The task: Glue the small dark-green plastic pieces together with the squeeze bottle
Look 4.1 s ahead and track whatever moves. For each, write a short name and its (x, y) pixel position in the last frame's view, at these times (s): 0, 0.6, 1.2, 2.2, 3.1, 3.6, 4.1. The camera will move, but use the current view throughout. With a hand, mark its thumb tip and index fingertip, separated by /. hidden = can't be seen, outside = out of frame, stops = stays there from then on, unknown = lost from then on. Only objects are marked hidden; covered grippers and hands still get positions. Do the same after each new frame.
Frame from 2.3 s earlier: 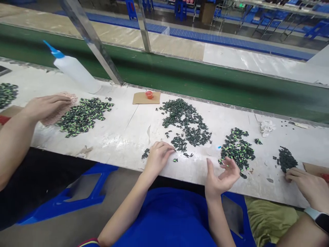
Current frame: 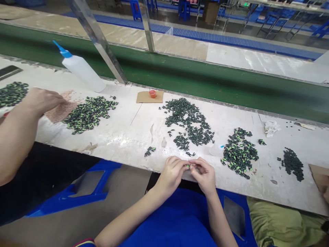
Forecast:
small clear squeeze bottle with blue nozzle: (212, 151) (212, 151) (209, 160) (192, 154) (193, 154) (192, 155) (212, 154)
left hand: (186, 166)/(191, 166) (154, 149)/(157, 148) (176, 159)/(178, 158) (172, 156)/(174, 155) stops
right hand: (189, 166)/(187, 163) (216, 155)/(226, 147) (203, 165)/(205, 158) (191, 153)/(190, 157) (192, 152)/(191, 156) (191, 152)/(190, 156) (209, 156)/(214, 155)

